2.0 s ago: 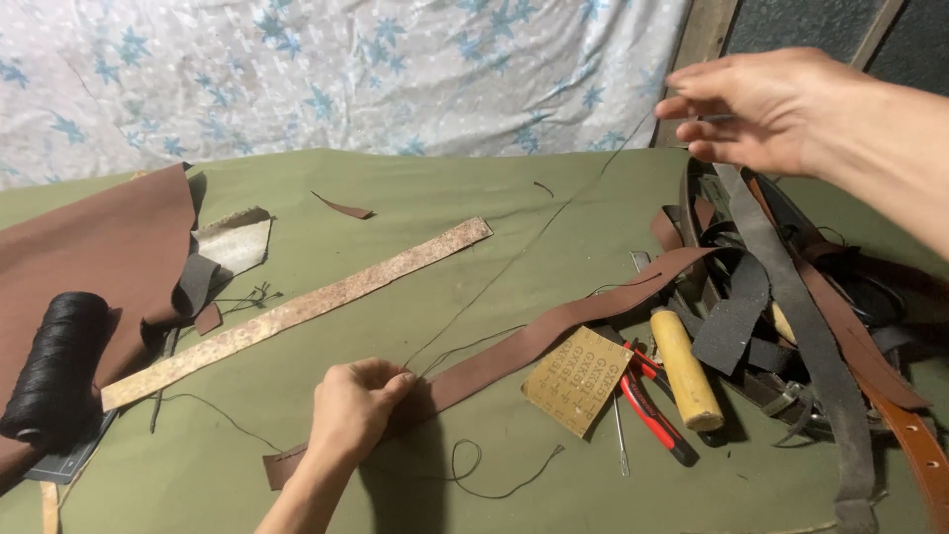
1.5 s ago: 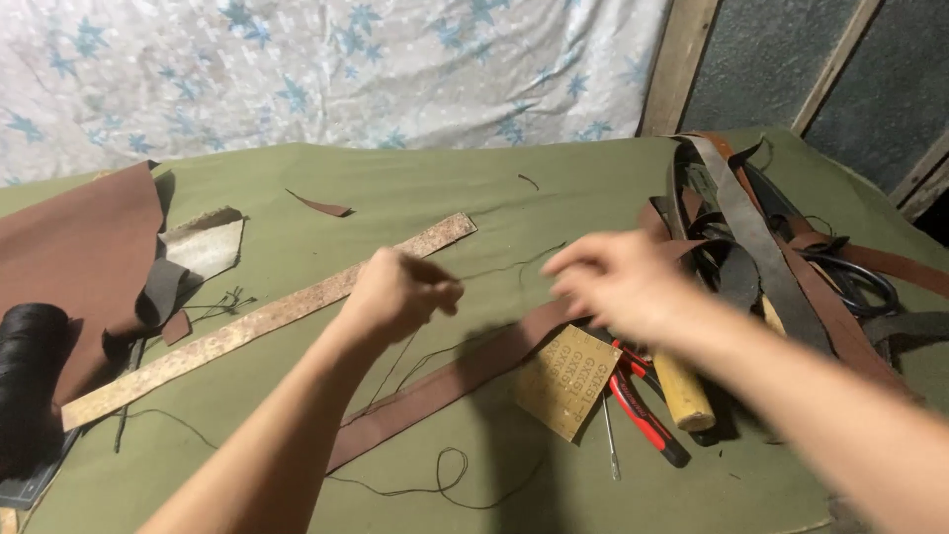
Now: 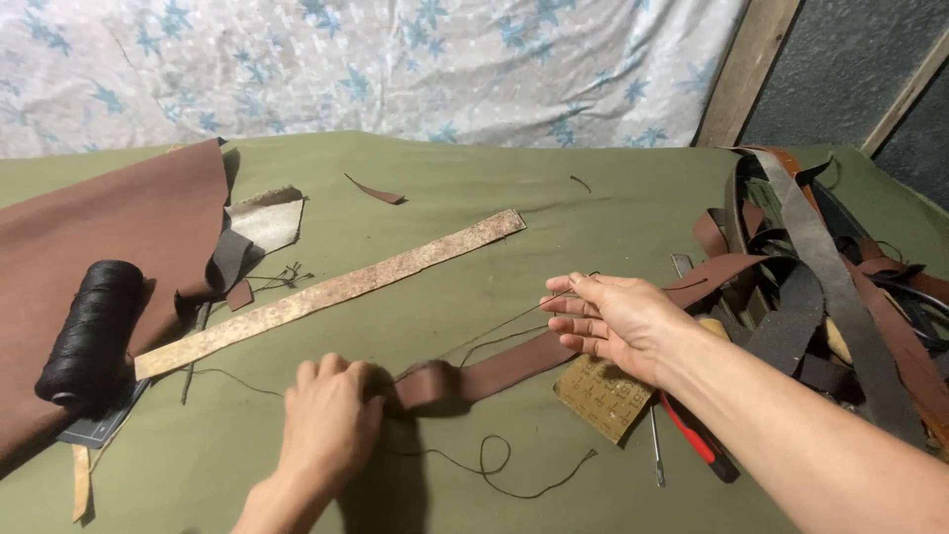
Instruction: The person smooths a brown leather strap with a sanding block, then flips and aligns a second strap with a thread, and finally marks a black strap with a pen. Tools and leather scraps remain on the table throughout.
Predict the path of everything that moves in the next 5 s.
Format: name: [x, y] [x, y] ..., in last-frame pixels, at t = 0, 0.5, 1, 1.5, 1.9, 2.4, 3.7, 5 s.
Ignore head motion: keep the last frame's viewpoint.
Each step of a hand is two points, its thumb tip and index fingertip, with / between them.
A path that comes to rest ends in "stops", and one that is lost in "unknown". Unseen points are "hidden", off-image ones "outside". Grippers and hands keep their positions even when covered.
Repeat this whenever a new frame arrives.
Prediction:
brown leather strap with dark backing: [531, 356] [504, 356] [503, 352] [522, 346] stops
black sewing thread: [497, 328] [466, 347] [478, 342] [499, 334] [507, 327] [510, 327] [525, 332] [525, 332]
sandpaper sheet: [601, 398] [601, 398] [601, 398] [601, 398] [601, 398] [601, 398] [601, 398] [733, 215]
left hand: [374, 400]/[386, 382] [317, 381]/[314, 390] [414, 430]/[392, 381] [412, 418]/[387, 374] [417, 420]/[392, 372] [419, 415]/[387, 369] [424, 420]/[389, 373] [429, 422]/[387, 376]
right hand: [573, 277]/[551, 287] [542, 313]/[522, 319] [549, 313]/[526, 322] [601, 295]/[578, 297] [636, 266]/[617, 271] [660, 261]/[639, 264] [466, 433]/[477, 365] [782, 166]/[784, 161]

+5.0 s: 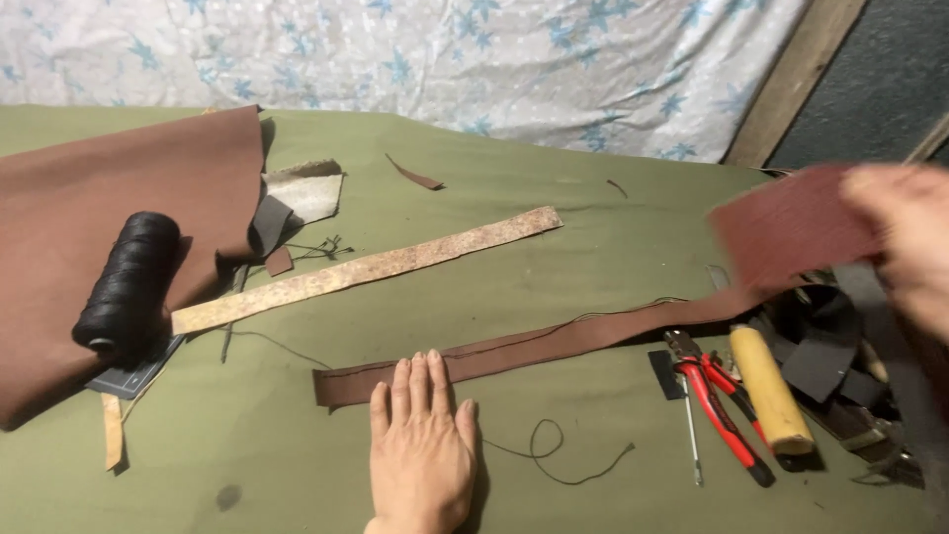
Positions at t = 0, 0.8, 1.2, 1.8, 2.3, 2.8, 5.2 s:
sandpaper sheet: [793, 225] [792, 294] [792, 294] [789, 305] stops
right hand: [846, 182]/[847, 179] [724, 361]/[730, 367] [761, 387]/[811, 396] [805, 387]/[825, 360] [499, 413]/[492, 351] [526, 406]/[530, 349] [473, 396]/[437, 349]

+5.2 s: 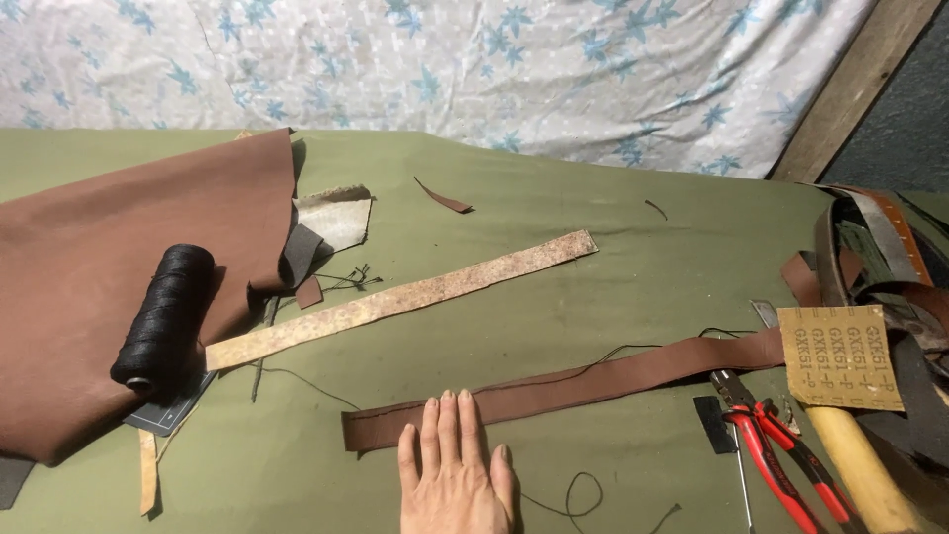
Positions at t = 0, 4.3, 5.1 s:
blue and white pen: hidden [822, 280] [569, 378]
left hand: [502, 451]/[463, 393] [513, 443]/[475, 388] [427, 421]/[417, 371]
right hand: [499, 443]/[462, 392] [861, 314]/[824, 301] [622, 442]/[581, 398]

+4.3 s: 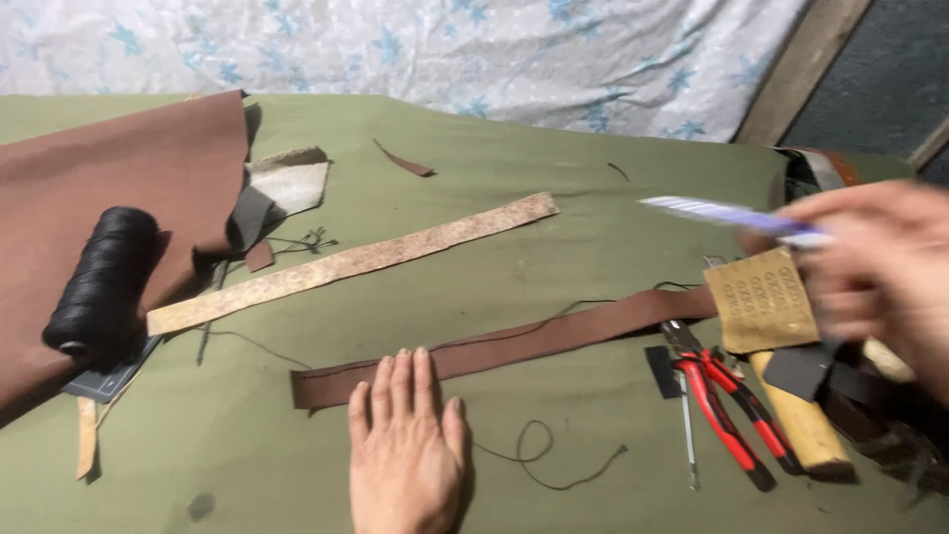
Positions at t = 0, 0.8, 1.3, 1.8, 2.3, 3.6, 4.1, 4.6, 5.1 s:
brown leather strap with dark backing: [541, 337] [541, 337] [546, 331] [552, 334] [562, 331] [185, 185] [118, 323] [267, 391] [410, 418]
blue and white pen: [734, 218] [514, 336] [486, 321] [477, 352] [507, 352] [675, 143] [558, 213] [537, 350] [547, 304]
left hand: [459, 401]/[419, 350] [375, 388]/[364, 340] [358, 381]/[371, 380] [416, 373]/[414, 393] [423, 367]/[480, 402] [240, 116]/[261, 74] [189, 243]/[194, 273] [474, 392]/[496, 351] [452, 373]/[459, 390]
right hand: [767, 247]/[737, 238] [565, 393]/[527, 354] [538, 375]/[493, 353] [489, 393]/[457, 391] [506, 409]/[493, 377] [657, 102]/[640, 118] [565, 237]/[527, 213] [550, 371]/[509, 361] [563, 347]/[509, 329]

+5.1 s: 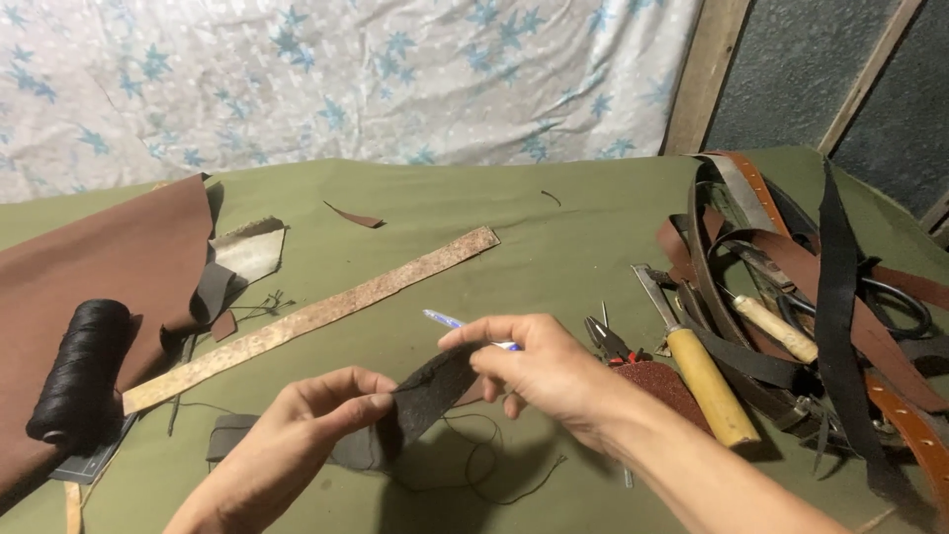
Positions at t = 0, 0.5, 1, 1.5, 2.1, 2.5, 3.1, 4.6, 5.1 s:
brown leather strap with dark backing: [363, 445] [341, 460] [358, 472] [358, 476] [357, 477] [376, 475] [399, 477] [401, 454] [394, 451]
black sewing thread: [472, 423] [472, 423] [472, 423] [419, 401] [409, 385] [402, 374] [427, 400] [363, 436] [363, 436]
blue and white pen: [467, 329] [435, 318] [481, 349] [491, 385] [446, 352] [479, 360] [462, 394] [406, 261] [419, 282]
left hand: [389, 400]/[398, 414] [386, 370]/[397, 395] [367, 361]/[381, 370] [359, 360]/[385, 359] [370, 379]/[405, 357] [359, 373]/[392, 330] [388, 367]/[414, 328] [338, 349]/[368, 340] [355, 347]/[379, 348]
right hand: [481, 367]/[438, 355] [449, 339]/[422, 341] [464, 390]/[460, 347] [458, 390]/[468, 374] [424, 381]/[405, 364] [433, 383]/[439, 370] [451, 414]/[455, 431] [401, 294]/[365, 293] [400, 297]/[386, 315]

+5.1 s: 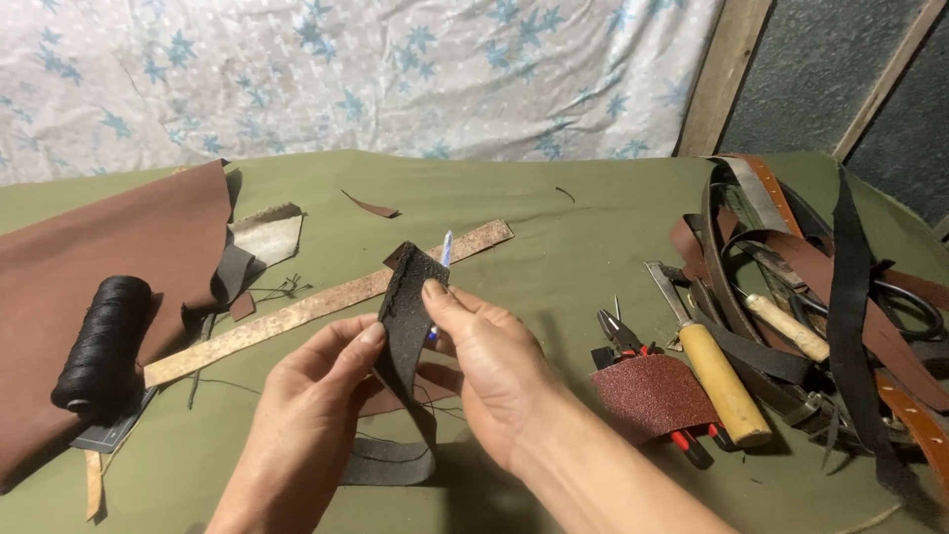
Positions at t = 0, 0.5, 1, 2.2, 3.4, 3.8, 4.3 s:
brown leather strap with dark backing: [415, 430] [387, 439] [387, 437] [386, 425] [413, 438] [418, 439] [436, 433]
black sewing thread: [423, 400] [423, 400] [418, 415] [379, 455] [377, 428] [381, 439] [403, 448]
blue and white pen: [443, 267] [447, 348] [448, 345] [466, 284] [474, 278] [480, 288] [492, 286]
left hand: [380, 328]/[402, 331] [385, 327]/[399, 330] [363, 316]/[371, 336] [362, 337]/[389, 350] [391, 329]/[395, 335] [400, 334]/[400, 334] [403, 343]/[398, 362]
right hand: [425, 281]/[410, 298] [419, 301]/[437, 315] [431, 300]/[474, 312] [413, 301]/[420, 313] [414, 299]/[415, 309] [420, 300]/[417, 312] [433, 300]/[429, 314]

